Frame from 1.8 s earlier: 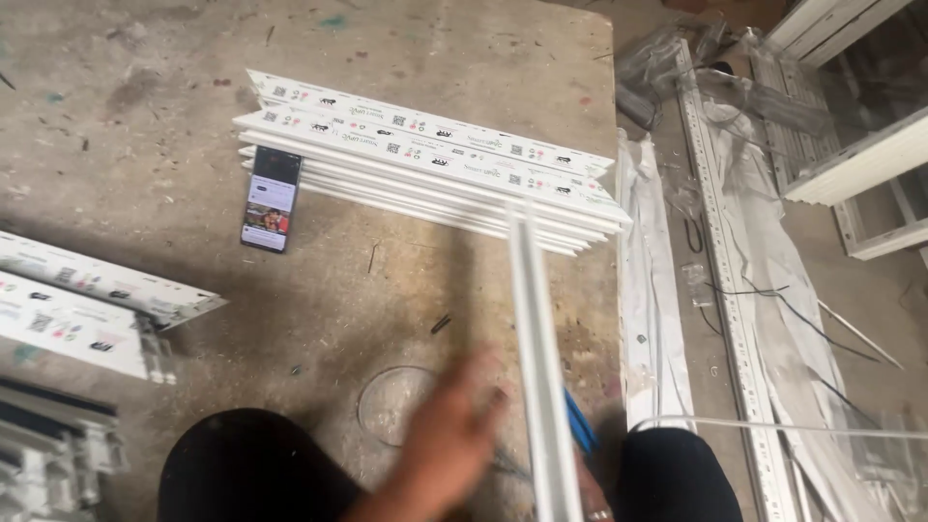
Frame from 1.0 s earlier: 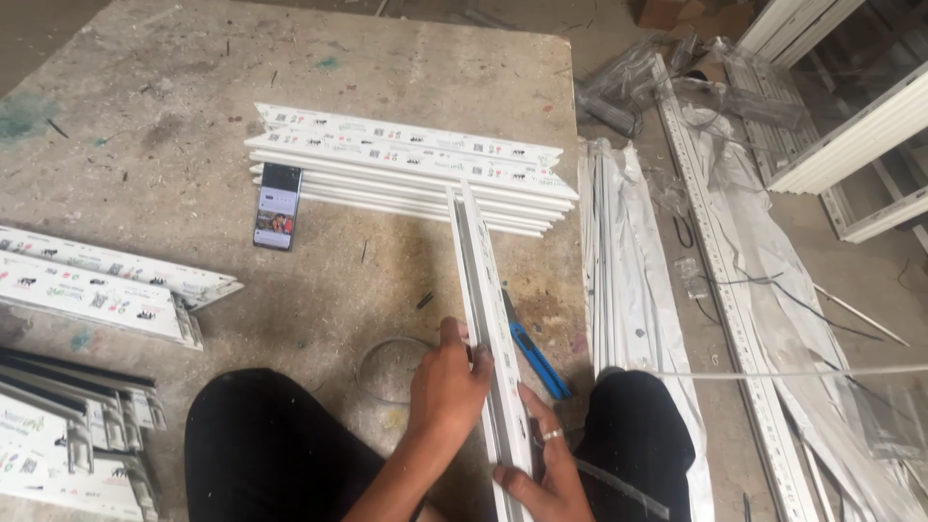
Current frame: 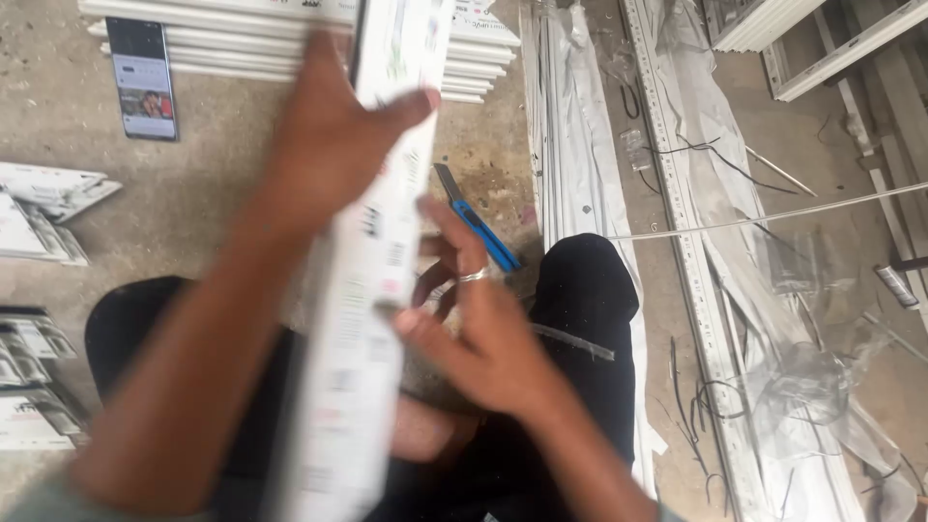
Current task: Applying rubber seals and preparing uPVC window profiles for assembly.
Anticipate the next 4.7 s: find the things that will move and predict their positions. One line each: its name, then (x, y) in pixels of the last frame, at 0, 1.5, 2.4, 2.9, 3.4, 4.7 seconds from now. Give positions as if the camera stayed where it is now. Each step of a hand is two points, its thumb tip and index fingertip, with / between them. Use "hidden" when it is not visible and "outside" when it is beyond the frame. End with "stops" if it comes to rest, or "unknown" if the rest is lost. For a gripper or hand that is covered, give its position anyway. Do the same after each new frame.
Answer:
white mitred uPVC window profile: (370, 246) (188, 455) (162, 494) (166, 500) (179, 492) (186, 489)
grey flexible seal strip: hidden (330, 230) (364, 210) (357, 213) (365, 212) (404, 212)
left hand: (430, 99)/(365, 52) (217, 475)/(232, 400) (208, 514)/(213, 429) (218, 500)/(217, 432) (221, 494)/(229, 430) (222, 492)/(231, 428)
right hand: (412, 305)/(447, 211) (551, 308)/(535, 297) (523, 346)/(527, 342) (528, 349)/(535, 352) (515, 374)/(517, 350) (523, 370)/(514, 343)

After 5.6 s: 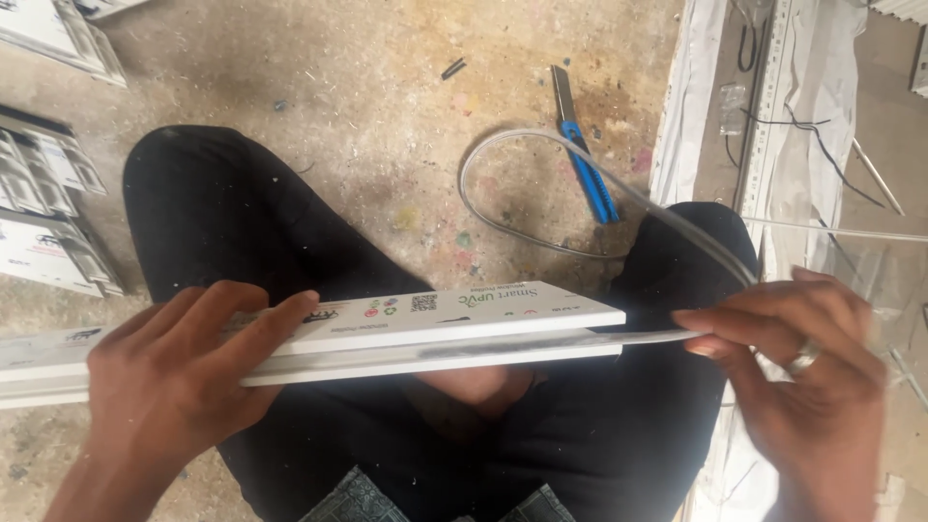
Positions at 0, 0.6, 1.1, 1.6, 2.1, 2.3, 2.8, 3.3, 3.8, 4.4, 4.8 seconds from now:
white mitred uPVC window profile: (244, 348) (248, 343) (239, 341) (236, 342) (243, 339) (245, 341) (239, 345) (219, 346) (205, 343) (222, 345) (267, 333)
grey flexible seal strip: (609, 177) (677, 195) (666, 253) (678, 270) (686, 278) (717, 294) (695, 261) (639, 303) (586, 305) (531, 310) (543, 305)
left hand: (280, 359)/(306, 301) (287, 351)/(311, 297) (283, 350)/(304, 293) (278, 353)/(303, 296) (282, 347)/(310, 293) (283, 351)/(312, 295) (282, 358)/(310, 294) (256, 355)/(282, 297) (249, 352)/(280, 294) (252, 355)/(300, 290) (282, 332)/(332, 281)
right hand: (685, 335)/(689, 316) (653, 335)/(651, 327) (634, 333)/(643, 313) (620, 338)/(617, 315) (623, 335)/(629, 314) (674, 339)/(686, 308) (672, 329)/(674, 308) (652, 309)/(650, 297) (626, 323)/(625, 313) (483, 402)/(491, 393) (450, 428)/(464, 393)

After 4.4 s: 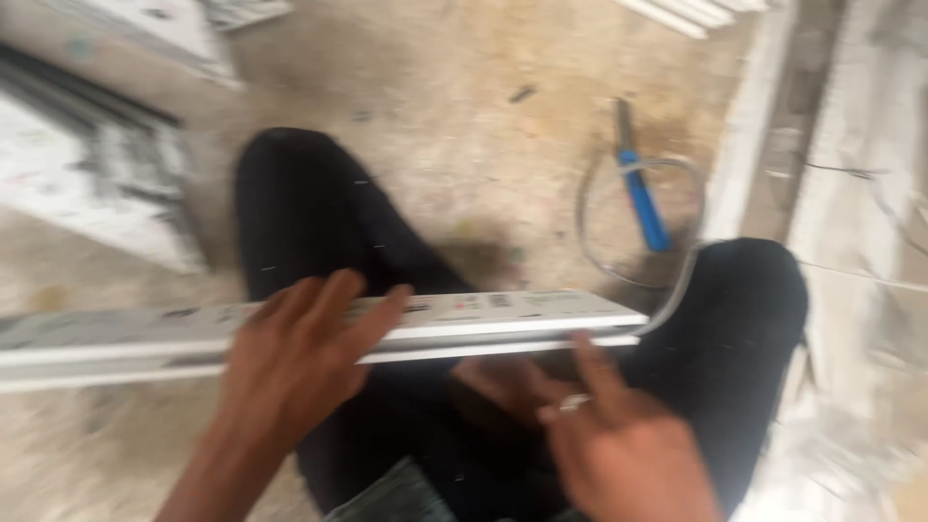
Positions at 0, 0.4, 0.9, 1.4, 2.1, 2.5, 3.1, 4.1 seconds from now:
white mitred uPVC window profile: (336, 334) (372, 328) (335, 331) (270, 369) (257, 361) (245, 357) (182, 363) (189, 354)
grey flexible seal strip: (609, 331) (623, 326) (596, 255) (561, 261) (569, 237) (539, 245) (530, 200) (507, 233)
left hand: (356, 346)/(405, 291) (382, 328)/(431, 286) (326, 350)/(375, 278) (285, 387)/(295, 314) (276, 390)/(291, 296) (249, 383)/(279, 284) (212, 347)/(227, 258) (276, 317)/(274, 254)
right hand: (557, 414)/(564, 407) (528, 434)/(540, 403) (572, 352)/(583, 335) (581, 340)/(599, 300) (573, 327)/(574, 294) (513, 354)/(516, 301) (460, 333)/(446, 271) (361, 407)/(376, 335)

